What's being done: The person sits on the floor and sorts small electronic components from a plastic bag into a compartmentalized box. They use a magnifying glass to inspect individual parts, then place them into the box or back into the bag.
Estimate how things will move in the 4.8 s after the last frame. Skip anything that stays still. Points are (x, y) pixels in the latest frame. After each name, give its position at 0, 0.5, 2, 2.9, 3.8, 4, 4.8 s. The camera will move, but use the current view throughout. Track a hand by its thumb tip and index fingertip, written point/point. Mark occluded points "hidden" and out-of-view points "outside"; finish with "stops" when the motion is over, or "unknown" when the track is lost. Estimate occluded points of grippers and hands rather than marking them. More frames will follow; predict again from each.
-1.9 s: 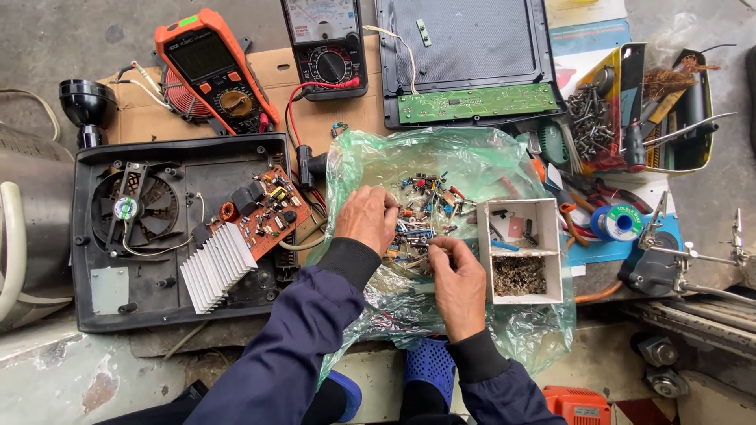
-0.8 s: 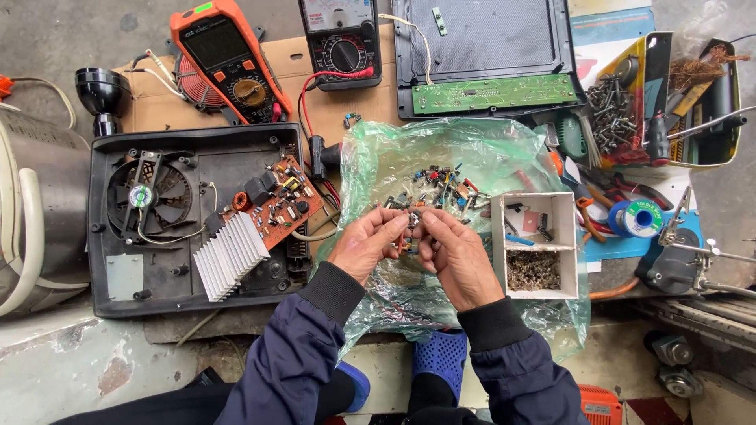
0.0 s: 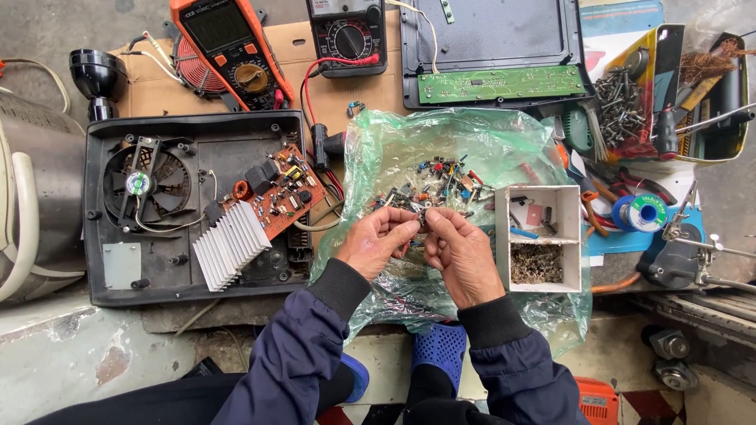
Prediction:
thin blue-sleeved component: hidden hidden hidden hidden (447, 237) (447, 237) (493, 237)
left hand: (416, 226)/(412, 219) (418, 227)/(415, 219) (445, 245)/(444, 243) (420, 210)/(417, 209) (439, 241)/(437, 236) (440, 242)/(437, 236) (480, 245)/(482, 235)
right hand: (434, 215)/(428, 215) (433, 218)/(431, 213) (454, 262)/(449, 258) (457, 240)/(460, 233) (453, 242)/(449, 249) (452, 242)/(445, 249) (483, 277)/(472, 249)

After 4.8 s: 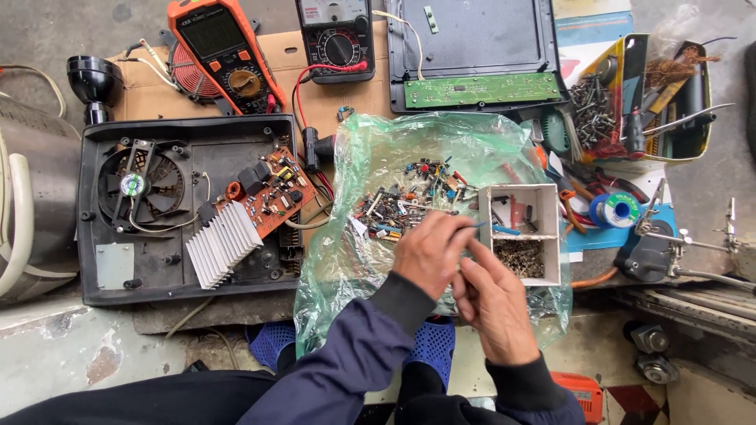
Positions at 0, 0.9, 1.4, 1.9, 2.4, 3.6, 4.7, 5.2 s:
thin white-sleeved wire component: hidden hidden hidden hidden hidden hidden (543, 188) (523, 211)
left hand: (465, 234)/(467, 224) (385, 209)/(384, 201) (428, 212)/(425, 210) (457, 190)/(446, 195) (463, 197)/(461, 197) (499, 195)/(489, 194) (530, 204)/(521, 205) (517, 223)/(513, 221)
right hand: (468, 265)/(459, 240) (716, 142)/(684, 70) (630, 133)/(582, 103) (660, 120)/(609, 101) (649, 102)/(602, 84) (667, 105)/(619, 89) (625, 146)/(589, 147) (542, 201)/(539, 212)

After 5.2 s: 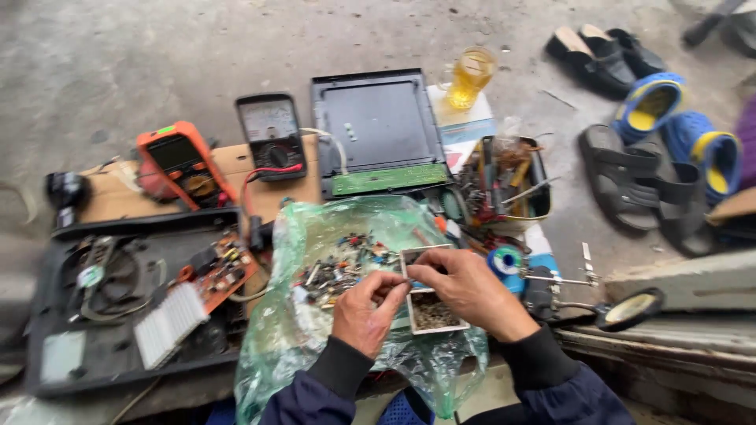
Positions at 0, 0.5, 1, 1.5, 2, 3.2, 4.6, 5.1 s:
thin white-sleeved wire component: (408, 281) (324, 297) (234, 314) (286, 301) (286, 178) (357, 274) hidden hidden
black square component: hidden hidden (337, 307) (336, 302) (287, 192) hidden hidden hidden
left hand: (406, 291)/(404, 290) (348, 321)/(355, 309) (262, 313)/(270, 306) (342, 318)/(328, 294) (284, 202)/(278, 185) (342, 253)/(344, 257) (360, 298)/(362, 291) (374, 296)/(376, 292)
right hand: (416, 271)/(420, 280) (381, 266)/(384, 299) (343, 255)/(313, 286) (363, 252)/(313, 270) (389, 225)/(362, 228) (364, 285)/(354, 285) (399, 328)/(392, 324) (395, 323)/(397, 314)

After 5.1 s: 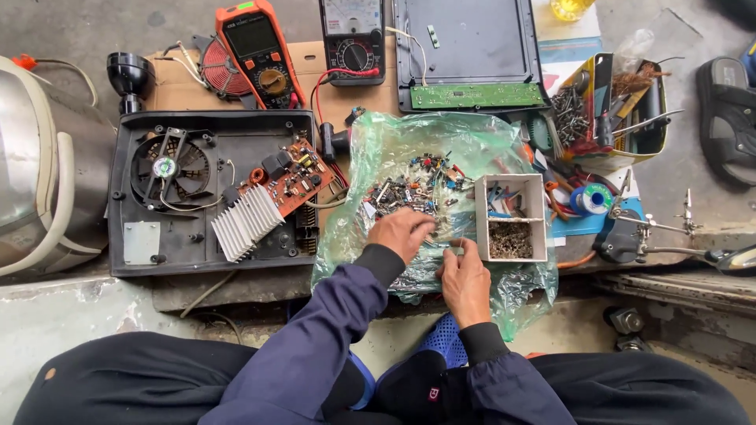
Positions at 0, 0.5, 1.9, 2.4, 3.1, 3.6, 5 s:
left hand: (428, 225)/(429, 222) (330, 93)/(328, 95) (420, 238)/(407, 233) (410, 240)/(407, 239) (398, 251)/(397, 250) (412, 267)/(412, 251) (429, 285)/(427, 267)
right hand: (449, 253)/(449, 245) (441, 241)/(447, 238) (449, 242)/(463, 220) (436, 230)/(429, 230) (423, 257)/(424, 244) (421, 262)/(427, 253) (433, 275)/(439, 266)

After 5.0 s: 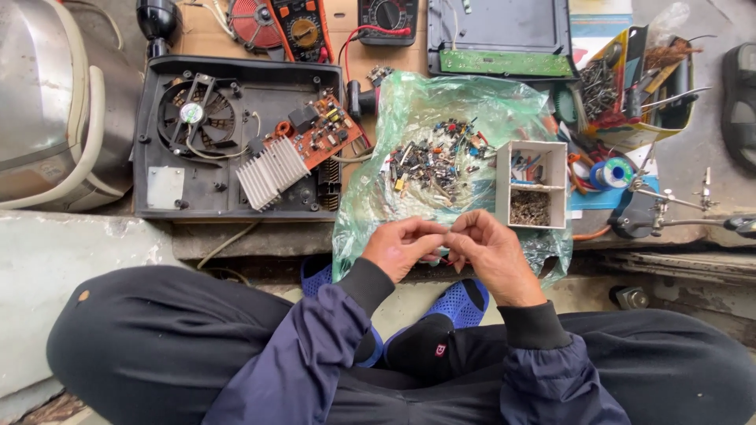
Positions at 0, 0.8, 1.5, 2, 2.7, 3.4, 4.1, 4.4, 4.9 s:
left hand: (443, 245)/(441, 229) (409, 204)/(413, 194) (430, 203)/(426, 202) (430, 201)/(427, 199) (430, 203)/(426, 201) (427, 201)/(424, 202) (425, 199)/(420, 203) (434, 206)/(431, 208) (436, 205)/(437, 210)
right hand: (448, 236)/(454, 228) (545, 165)/(552, 157) (446, 210)/(450, 204) (455, 204)/(452, 202) (454, 195)/(459, 191) (460, 195)/(452, 192) (448, 204)/(449, 198) (445, 204)/(444, 198) (454, 200)/(450, 202)

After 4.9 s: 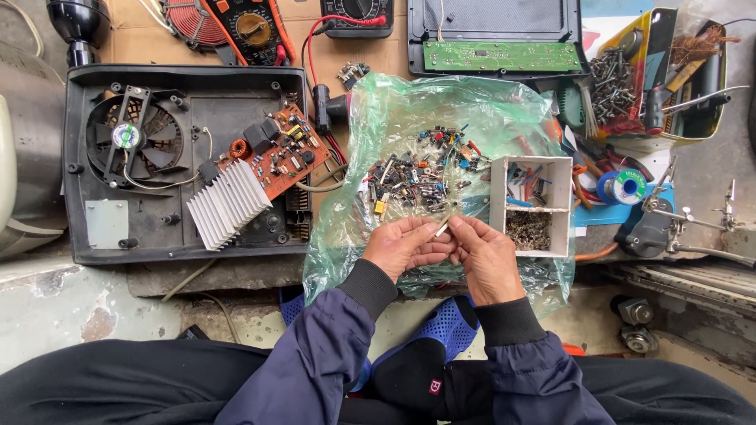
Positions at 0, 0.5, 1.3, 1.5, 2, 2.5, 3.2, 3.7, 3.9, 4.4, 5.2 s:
left hand: (433, 226)/(434, 227) (439, 228)/(437, 225) (436, 218)/(434, 204) (434, 216)/(429, 209) (413, 206)/(409, 205) (428, 223)/(430, 200) (424, 219)/(424, 203) (427, 213)/(426, 204) (426, 213)/(423, 207) (435, 216)/(430, 210) (426, 217)/(428, 209)
right hand: (454, 219)/(449, 219) (454, 222)/(452, 219) (491, 222)/(490, 216) (451, 237)/(453, 225) (446, 221)/(452, 213) (443, 218)/(447, 207) (435, 213)/(445, 210) (446, 212)/(452, 208) (450, 214)/(457, 208) (450, 211)/(441, 208) (440, 209)/(436, 208)

